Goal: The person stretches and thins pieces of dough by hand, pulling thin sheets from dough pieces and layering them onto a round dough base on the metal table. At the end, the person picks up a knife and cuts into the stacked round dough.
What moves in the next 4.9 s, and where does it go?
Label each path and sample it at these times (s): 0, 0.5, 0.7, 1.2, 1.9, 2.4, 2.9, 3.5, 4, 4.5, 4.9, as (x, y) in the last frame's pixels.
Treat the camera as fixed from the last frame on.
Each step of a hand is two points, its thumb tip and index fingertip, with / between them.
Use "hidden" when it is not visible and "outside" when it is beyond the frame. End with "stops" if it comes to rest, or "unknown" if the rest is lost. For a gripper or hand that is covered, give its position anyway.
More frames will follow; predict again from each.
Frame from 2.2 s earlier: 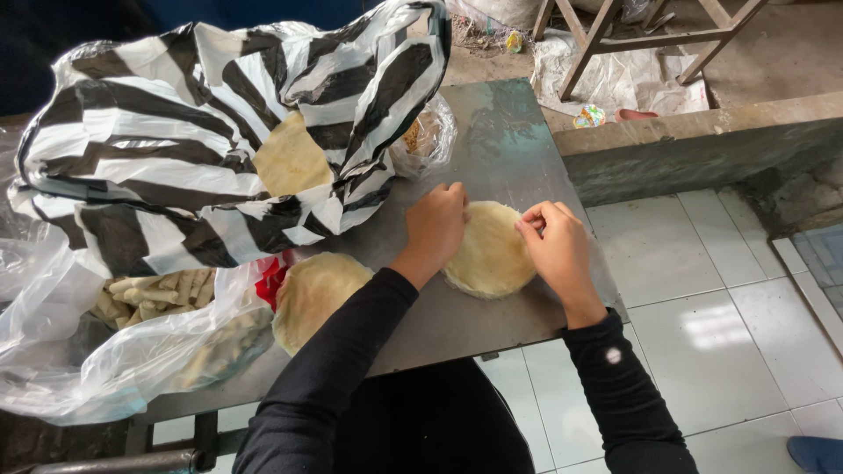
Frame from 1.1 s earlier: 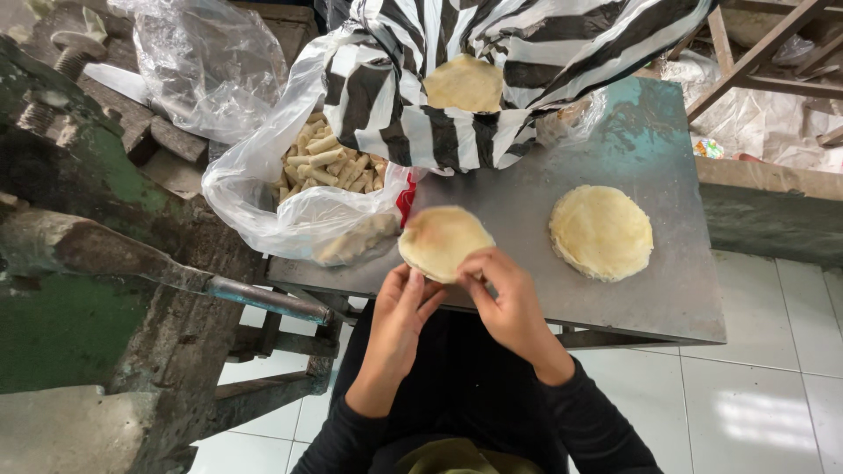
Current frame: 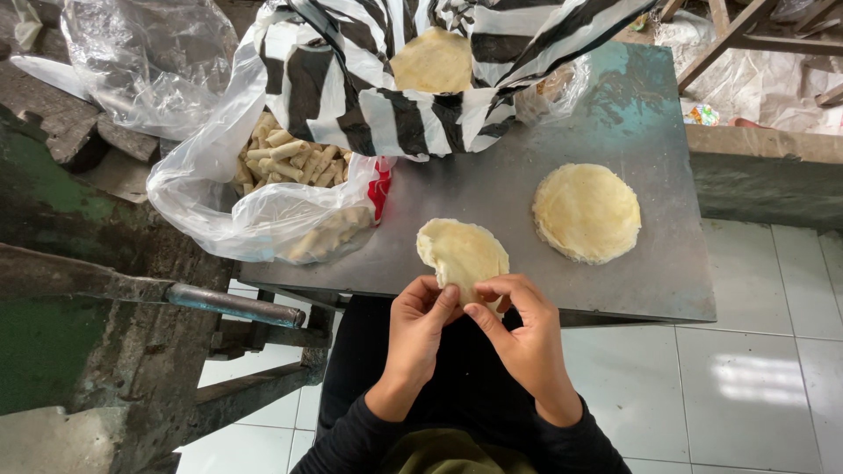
small bunch of dough wrappers: (464, 258) (466, 260) (467, 264) (465, 265) (474, 275) (473, 268) (467, 287) (459, 277) (471, 281) (471, 256) (480, 265)
left hand: (450, 285)/(454, 288) (466, 295)/(470, 287) (467, 295)/(471, 288) (458, 297)/(463, 296) (457, 293)/(445, 253) (450, 298)/(450, 263) (442, 274)/(446, 240) (431, 266)/(448, 249) (469, 298)/(469, 250) (453, 256)/(440, 202) (467, 267)/(460, 224)
right hand: (469, 306)/(480, 290) (481, 294)/(488, 284) (487, 285)/(487, 284) (474, 304)/(482, 292) (491, 276)/(486, 270) (481, 288)/(476, 266) (494, 274)/(475, 261) (512, 264)/(496, 245) (496, 261)/(490, 251) (484, 246)/(476, 236) (491, 260)/(481, 249)

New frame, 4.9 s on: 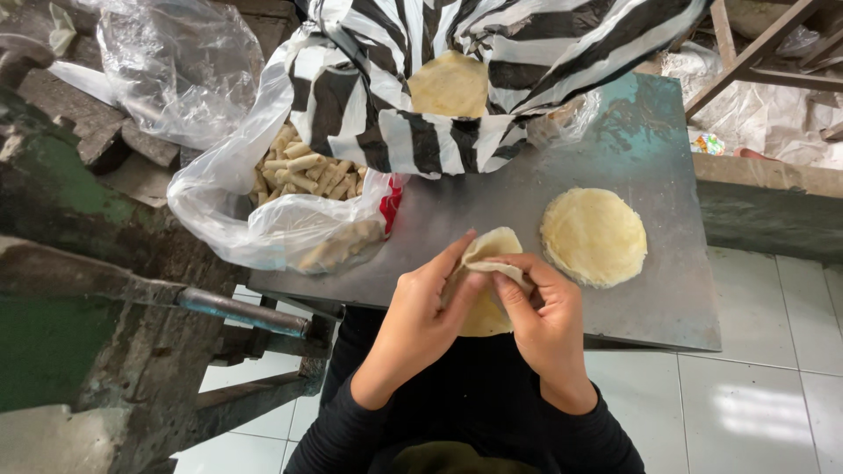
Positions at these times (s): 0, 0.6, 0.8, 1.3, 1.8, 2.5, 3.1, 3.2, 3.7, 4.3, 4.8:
small bunch of dough wrappers: (486, 282) (487, 302) (486, 301) (474, 270) (444, 253) (453, 257) (451, 261) (454, 259) (460, 234) (472, 272) (471, 289)
thin round dough sheet: hidden (512, 314) (508, 311) (599, 249) (595, 230) stops
thin round dough sheet: hidden hidden hidden hidden hidden hidden hidden hidden hidden (504, 259) (525, 282)
left hand: (474, 283)/(469, 240) (474, 282)/(480, 261) (493, 303)/(486, 267) (420, 244)/(441, 235) (407, 237)/(427, 222) (416, 242)/(435, 227) (416, 246)/(435, 232) (413, 245)/(437, 230) (458, 282)/(452, 212) (471, 268)/(477, 241) (453, 278)/(465, 250)
right hand: (499, 277)/(489, 265) (512, 280)/(513, 277) (510, 290)/(507, 283) (674, 229)/(650, 219) (585, 246)/(578, 232) (568, 262)/(569, 248) (628, 225)/(625, 199) (620, 226)/(613, 208) (477, 291)/(483, 269) (485, 267)/(494, 237) (553, 247)/(515, 238)

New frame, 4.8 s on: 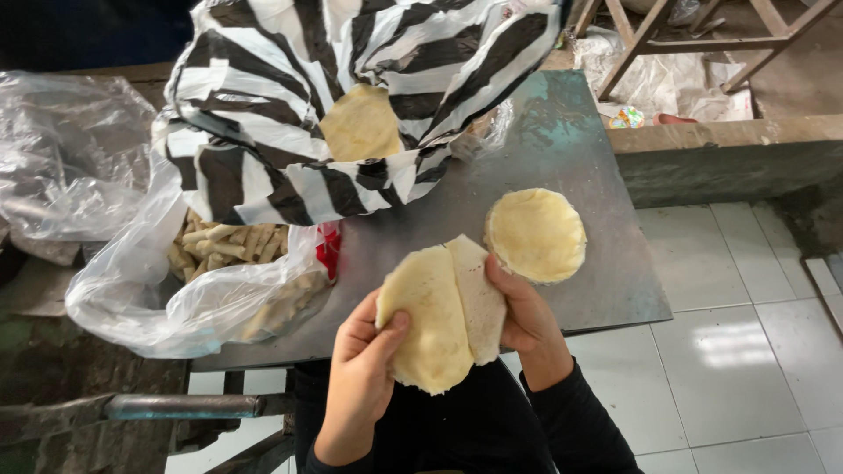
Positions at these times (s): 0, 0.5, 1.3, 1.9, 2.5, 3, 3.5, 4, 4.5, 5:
small bunch of dough wrappers: (425, 320) (378, 308) (404, 315) (429, 273) (422, 270) (428, 276) (437, 273) (437, 281) (444, 283) (453, 275)
thin round dough sheet: (479, 298) (608, 186) (532, 234) stops
left hand: (404, 314)/(412, 281) (362, 310)/(367, 279) (388, 314)/(391, 282) (385, 270)/(420, 254) (385, 296)/(410, 248) (422, 318)/(408, 260) (438, 327)/(420, 261) (419, 307)/(424, 266) (433, 307)/(425, 262) (443, 300)/(444, 263)
right hand: (498, 257)/(461, 255) (592, 185)/(583, 185) (535, 232)/(533, 208) (492, 263)/(502, 221) (433, 320)/(435, 311) (443, 301)/(434, 303) (434, 311)/(439, 301) (446, 298)/(447, 298) (455, 290)/(459, 280) (470, 275)/(464, 258)

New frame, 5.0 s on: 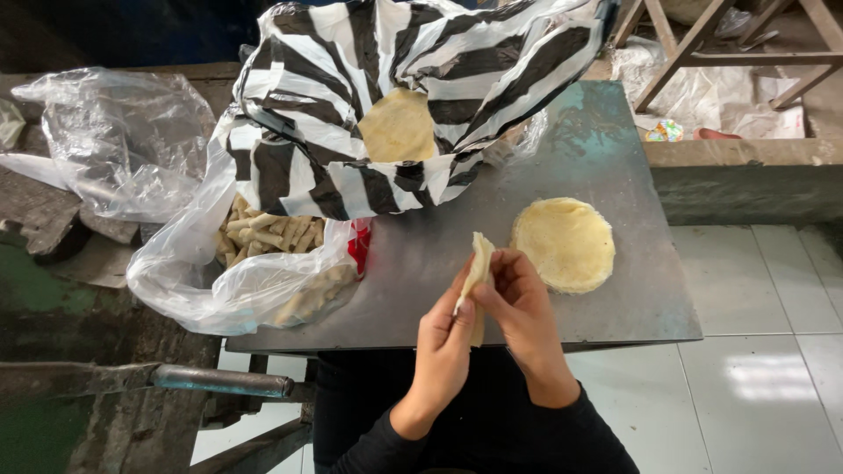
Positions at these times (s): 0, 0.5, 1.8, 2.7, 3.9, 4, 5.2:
small bunch of dough wrappers: (478, 279) (472, 306) (442, 285) (397, 287) (431, 298) (430, 298) (441, 299)
thin round dough sheet: hidden (507, 266) (510, 297) (612, 276) (565, 245) stops
left hand: (467, 303)/(470, 267) (478, 329)/(468, 264) (393, 289)/(421, 257) (353, 293)/(376, 263) (394, 296)/(415, 275) (395, 297)/(416, 275) (406, 296)/(429, 273)
right hand: (494, 280)/(489, 263) (490, 264)/(484, 249) (528, 264)/(491, 262) (620, 252)/(609, 237) (597, 215)/(603, 209) (587, 220)/(595, 213) (556, 268)/(562, 257)

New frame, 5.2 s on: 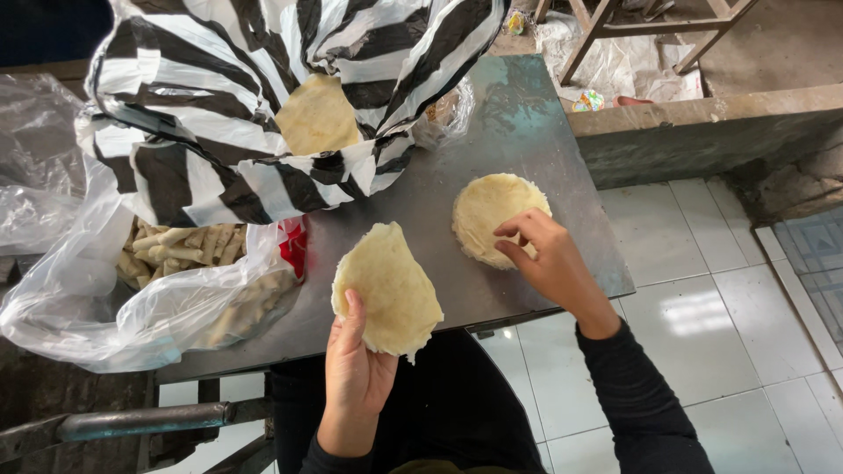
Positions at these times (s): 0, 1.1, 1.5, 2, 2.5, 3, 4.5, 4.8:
small bunch of dough wrappers: (386, 292) (402, 278) (419, 271) (415, 259) (420, 273) (435, 265) (428, 312) (393, 268)
thin round dough sheet: hidden hidden hidden hidden hidden hidden (446, 287) (448, 258)
left hand: (348, 294)/(371, 267) (332, 265)/(403, 251) (411, 284)/(428, 260) (423, 293)/(415, 250) (393, 280)/(417, 260) (416, 287)/(416, 276) (427, 319)/(432, 297) (386, 279)/(400, 259)
right hand: (497, 245)/(500, 234) (445, 314)/(443, 303) (444, 273)/(431, 272) (429, 277)/(427, 269) (442, 268)/(436, 269) (438, 282)/(438, 264) (445, 294)/(442, 283) (475, 246)/(461, 231)

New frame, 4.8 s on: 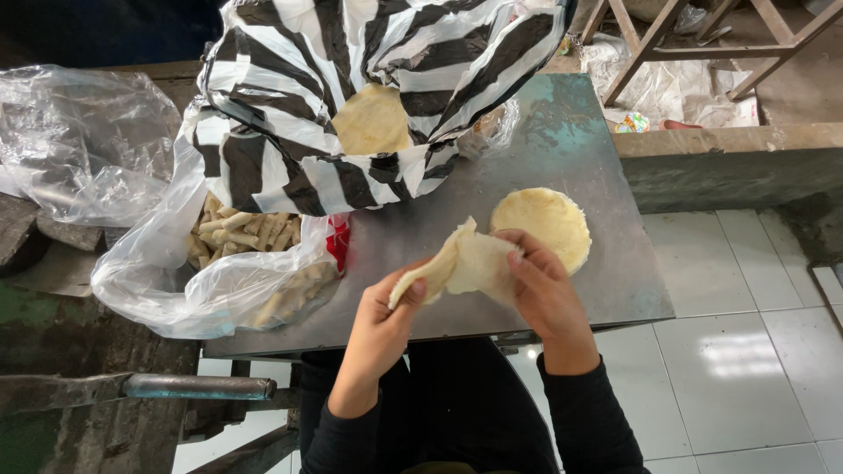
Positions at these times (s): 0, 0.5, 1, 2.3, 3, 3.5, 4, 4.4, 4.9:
small bunch of dough wrappers: (429, 270) (434, 294) (379, 270) (396, 275) (399, 280) (407, 284) (415, 286) (446, 272) (433, 271)
thin round dough sheet: (483, 265) (499, 280) (614, 175) (541, 232) stops
left hand: (422, 280)/(437, 263) (415, 287)/(435, 273) (337, 267)/(361, 241) (358, 271)/(380, 251) (363, 275)/(388, 256) (373, 277)/(396, 261) (379, 279)/(401, 260) (378, 264)/(441, 244) (452, 329)/(452, 263)
right hand: (511, 255)/(498, 240) (495, 250)/(487, 242) (603, 171)/(594, 169) (581, 155)/(580, 157) (498, 248)/(511, 238) (575, 263)/(569, 250) (577, 260)/(572, 253) (515, 328)/(522, 285) (456, 321)/(450, 308)

